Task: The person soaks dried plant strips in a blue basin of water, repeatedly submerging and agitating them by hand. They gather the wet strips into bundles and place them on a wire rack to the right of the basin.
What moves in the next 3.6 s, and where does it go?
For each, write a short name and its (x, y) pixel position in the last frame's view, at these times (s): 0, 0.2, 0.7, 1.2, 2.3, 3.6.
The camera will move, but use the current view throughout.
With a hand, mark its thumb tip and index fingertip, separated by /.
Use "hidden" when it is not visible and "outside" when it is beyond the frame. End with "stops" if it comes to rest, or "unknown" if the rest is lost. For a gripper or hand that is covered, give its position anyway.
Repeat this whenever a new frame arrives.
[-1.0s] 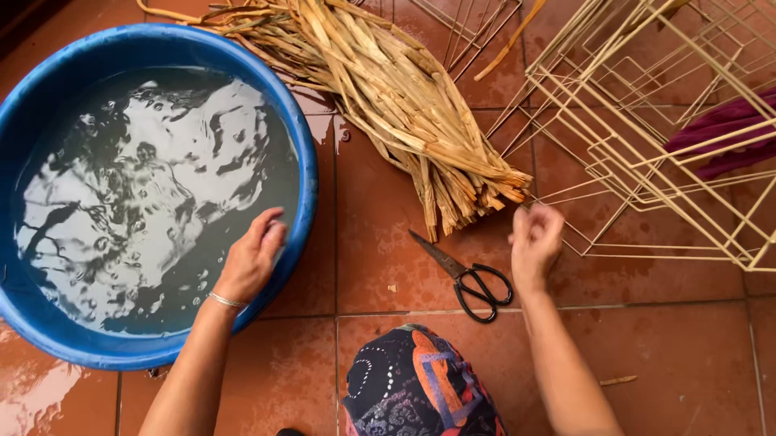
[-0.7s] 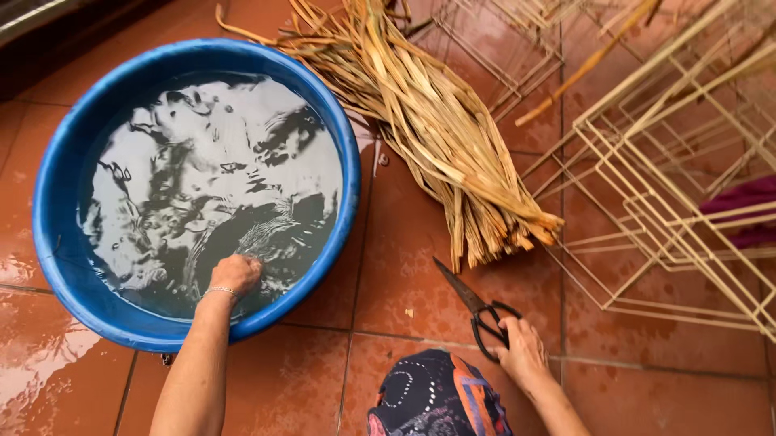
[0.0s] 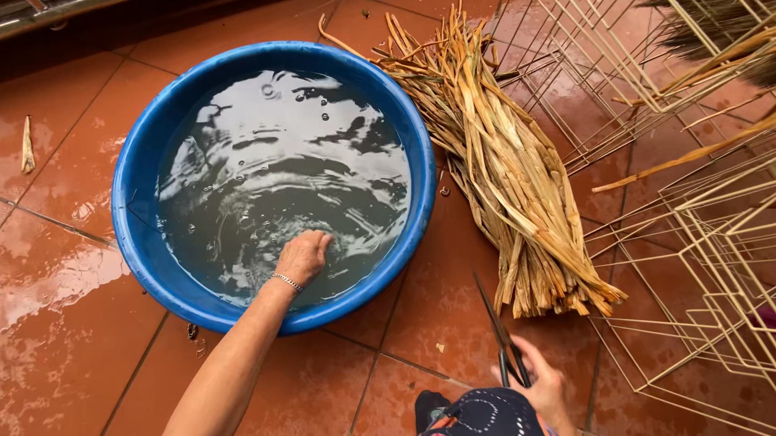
black-handled scissors: (503, 339) (457, 272) (463, 218) (456, 228) (365, 162) (319, 100)
left hand: (332, 237)/(324, 240) (346, 256)/(342, 237) (358, 273)/(357, 246) (356, 272)/(355, 251) (345, 233)/(349, 216) (303, 144)/(325, 156)
right hand: (496, 369)/(515, 339) (452, 303)/(471, 266) (453, 233)/(465, 218) (446, 248)/(458, 232) (390, 197)/(386, 161) (313, 155)/(340, 111)

